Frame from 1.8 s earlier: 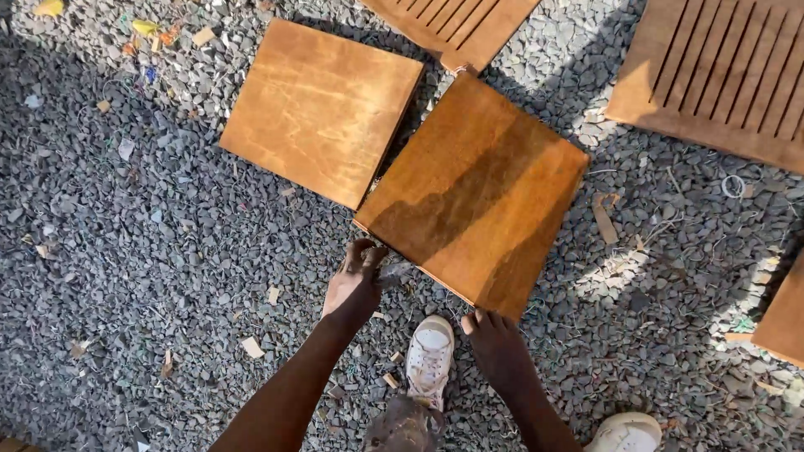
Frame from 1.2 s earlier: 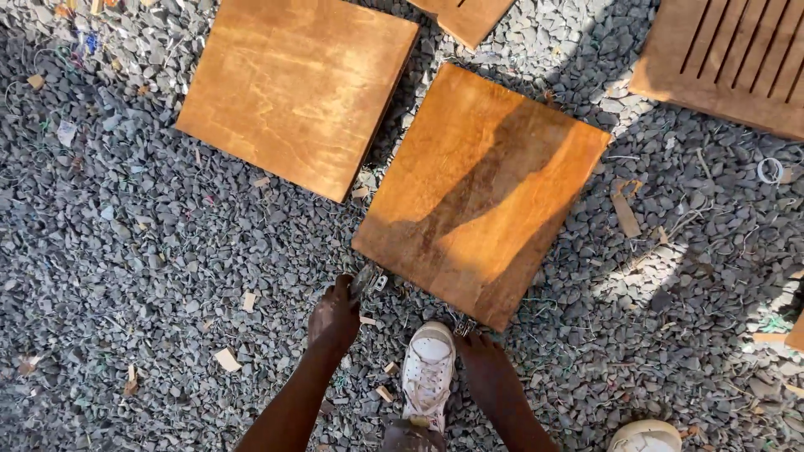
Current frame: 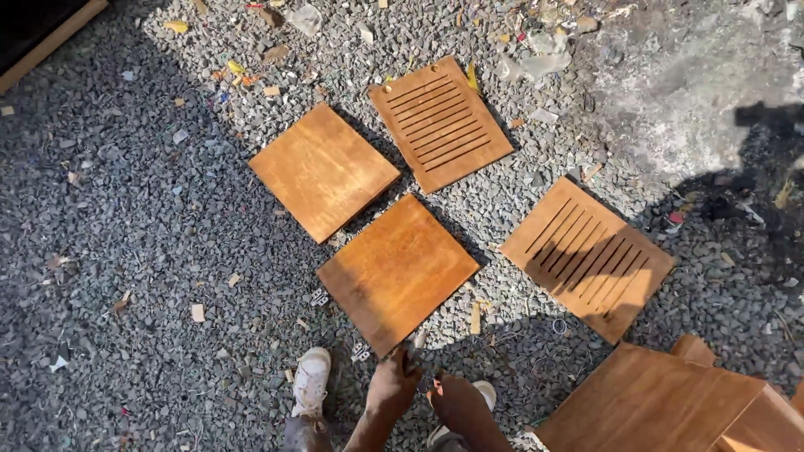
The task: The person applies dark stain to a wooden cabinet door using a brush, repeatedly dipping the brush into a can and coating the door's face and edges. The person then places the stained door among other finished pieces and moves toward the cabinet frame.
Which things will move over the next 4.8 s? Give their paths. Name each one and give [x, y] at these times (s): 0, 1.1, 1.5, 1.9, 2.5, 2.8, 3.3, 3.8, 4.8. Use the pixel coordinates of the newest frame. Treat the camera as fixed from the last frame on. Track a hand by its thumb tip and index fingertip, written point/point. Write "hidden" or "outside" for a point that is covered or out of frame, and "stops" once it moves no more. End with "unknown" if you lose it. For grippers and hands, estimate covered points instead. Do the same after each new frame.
paint brush: [413, 350] [415, 202] [424, 136] [468, 84] [478, 127] [443, 114] [448, 51] [455, 47] [523, 131]
slatted wooden door: [440, 123] [440, 123] [505, 59] [562, 72] [567, 77] [528, 27] outside outside outside
slatted wooden door: [588, 259] [588, 259] [588, 259] [588, 259] [588, 259] [588, 259] [588, 259] [588, 259] [575, 192]
left hand: [414, 373]/[408, 352] [425, 200]/[415, 212] [428, 127]/[427, 135] [480, 89]/[475, 93] [481, 129]/[481, 132] [460, 104]/[456, 118] [464, 47]/[464, 54] [469, 42]/[468, 45] [531, 135]/[521, 135]
right hand: [432, 394]/[440, 396] [457, 188]/[463, 189] [490, 121]/[503, 115] [498, 130]/[521, 144] [529, 148]/[527, 152] [485, 127]/[484, 130] [581, 149]/[571, 159] [491, 153]/[496, 153] [624, 248]/[623, 264]

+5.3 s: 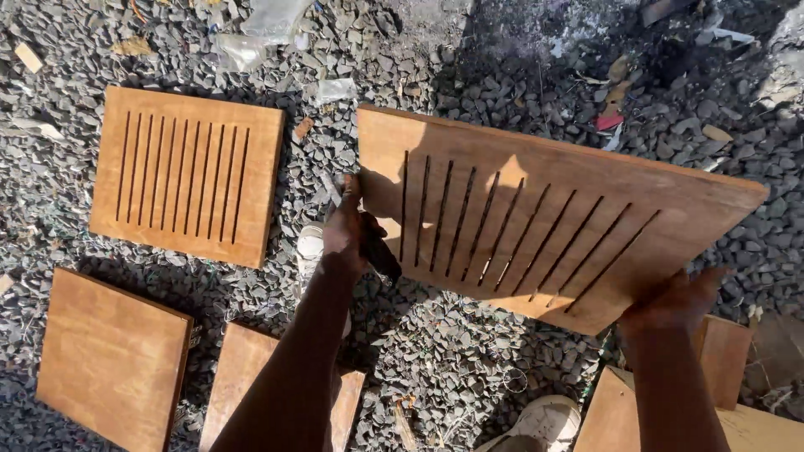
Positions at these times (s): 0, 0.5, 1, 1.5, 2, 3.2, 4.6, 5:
paint brush: [364, 232] [342, 306] [319, 284] [341, 291] [343, 302] outside outside outside
slatted wooden door: [528, 223] [474, 203] [409, 203] [407, 196] [393, 183] [411, 262] stops
left hand: [347, 179]/[368, 202] [312, 249]/[341, 242] [338, 265]/[339, 284] [356, 253]/[350, 263] [347, 261]/[349, 267] outside/[505, 437] outside outside
right hand: [732, 273]/[660, 239] [527, 293]/[539, 259] [534, 291]/[522, 284] [490, 283]/[512, 260] [474, 316]/[477, 300] outside outside outside

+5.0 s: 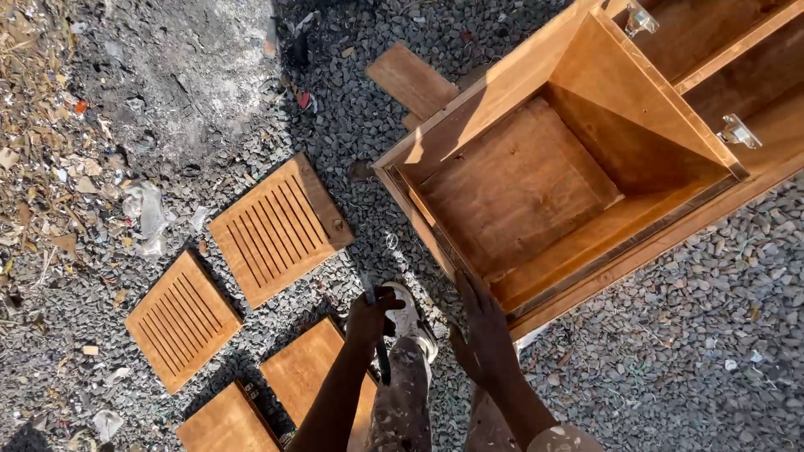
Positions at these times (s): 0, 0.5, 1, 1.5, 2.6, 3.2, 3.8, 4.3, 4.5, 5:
paint brush: [377, 333] [378, 367] [411, 328] [448, 329] [456, 345] [326, 259] [292, 228] [326, 229] [334, 219] [464, 278]
left hand: [395, 302]/[395, 297] [385, 324]/[388, 318] [416, 283]/[415, 275] [482, 284]/[471, 274] [466, 280]/[466, 274] [322, 213]/[335, 214] [287, 188]/[304, 189] [326, 240]/[334, 229] [341, 227]/[338, 231] [491, 281]/[494, 269]
right hand: [452, 328]/[461, 275] [572, 328]/[564, 285] [499, 349]/[504, 296] [533, 366]/[548, 323] [514, 317]/[512, 298] [503, 134]/[502, 119] [417, 80]/[420, 113] [336, 213]/[345, 176] [351, 249]/[345, 205] [497, 308]/[500, 284]

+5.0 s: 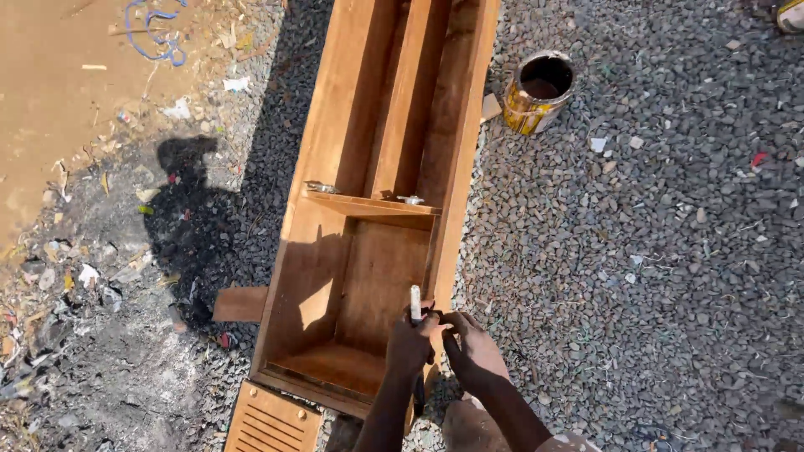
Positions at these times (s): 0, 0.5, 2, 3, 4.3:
paint brush: [417, 333] [591, 276] outside outside outside
left hand: [434, 320]/[433, 307] [626, 268]/[617, 260] outside outside outside
right hand: [448, 339]/[440, 319] [619, 292]/[605, 285] [659, 6]/[641, 25] outside/[583, 3] [648, 4]/[638, 16]

